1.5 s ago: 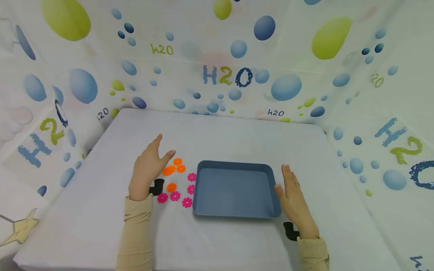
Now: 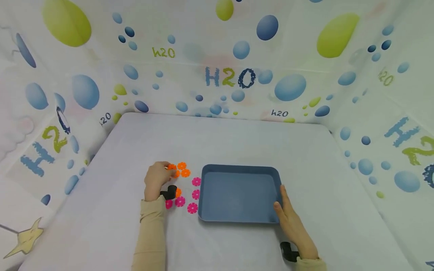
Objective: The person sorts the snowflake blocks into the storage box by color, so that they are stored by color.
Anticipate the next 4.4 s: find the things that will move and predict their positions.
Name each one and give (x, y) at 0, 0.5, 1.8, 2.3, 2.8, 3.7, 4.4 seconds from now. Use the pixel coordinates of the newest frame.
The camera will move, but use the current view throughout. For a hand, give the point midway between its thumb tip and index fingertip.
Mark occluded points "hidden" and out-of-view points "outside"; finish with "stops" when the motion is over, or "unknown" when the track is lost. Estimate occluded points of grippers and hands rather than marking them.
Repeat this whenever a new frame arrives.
orange snowflake block: (172, 167) (242, 164) (268, 180) stops
orange snowflake block: (176, 174) (176, 174) (176, 174) (176, 174) (176, 174) (177, 170) (247, 174)
left hand: (169, 169) (238, 162) (254, 168) (194, 148) (170, 169) (174, 171) (242, 171)

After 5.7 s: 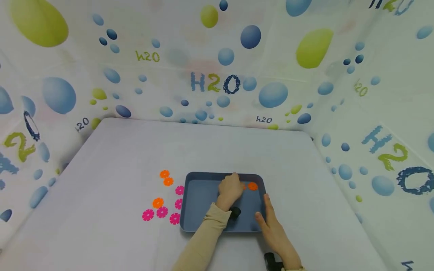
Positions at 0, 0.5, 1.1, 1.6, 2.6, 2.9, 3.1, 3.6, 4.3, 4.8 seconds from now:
orange snowflake block: (168, 181) (168, 181) (168, 181) (168, 181) (161, 187) (172, 176) (178, 165) (213, 170) (231, 186) (231, 186)
left hand: (236, 184) (211, 163) (165, 168) (160, 178) (157, 190) (164, 176) (170, 168) (206, 168) (225, 180) (225, 179)

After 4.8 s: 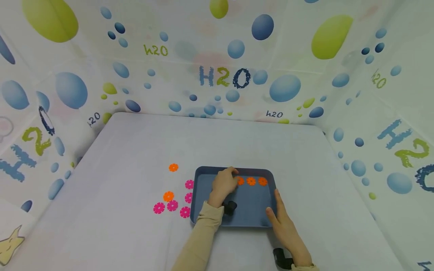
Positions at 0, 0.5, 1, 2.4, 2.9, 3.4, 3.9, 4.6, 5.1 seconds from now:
orange snowflake block: (174, 167) (174, 167) (174, 167) hidden (187, 165) (217, 168) (227, 179) stops
left hand: (234, 174) (209, 150) (169, 157) (167, 174) (181, 162) (209, 166) (219, 178) (220, 174) (201, 161)

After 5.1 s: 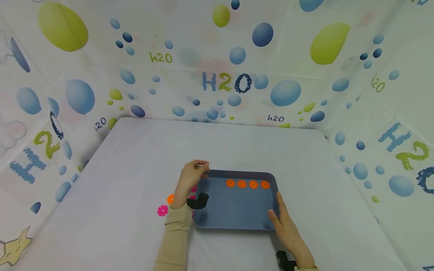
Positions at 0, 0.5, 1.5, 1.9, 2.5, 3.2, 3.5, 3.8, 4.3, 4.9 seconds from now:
orange snowflake block: (171, 199) (171, 199) (172, 198) (172, 198) (176, 187) (205, 172) (216, 178) (218, 181) stops
left hand: (204, 164) (182, 172) (164, 196) (166, 199) (171, 188) (199, 170) (208, 175) (210, 181) (210, 181) (194, 162)

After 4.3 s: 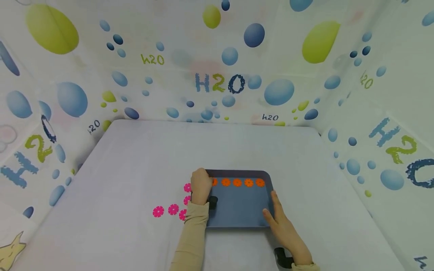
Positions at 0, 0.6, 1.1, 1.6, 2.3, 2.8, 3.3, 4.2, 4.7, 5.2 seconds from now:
pink snowflake block: (188, 187) (188, 187) (188, 187) (188, 187) (186, 187) (189, 175) (206, 173) (251, 187) (258, 195) (258, 192)
left hand: (205, 181) (189, 163) (179, 179) (183, 187) (178, 188) (181, 174) (198, 170) (245, 184) (252, 189) (247, 180)

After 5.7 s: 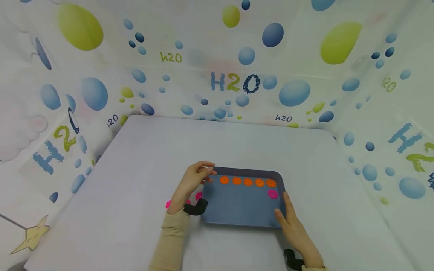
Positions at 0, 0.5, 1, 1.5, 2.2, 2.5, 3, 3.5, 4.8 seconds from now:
pink snowflake block: (199, 196) (199, 196) (199, 196) (196, 195) (217, 173) (240, 177) (259, 192) (262, 194) (261, 195)
left hand: (208, 168) (194, 185) (195, 195) (193, 196) (212, 170) (234, 174) (252, 186) (254, 188) (191, 190)

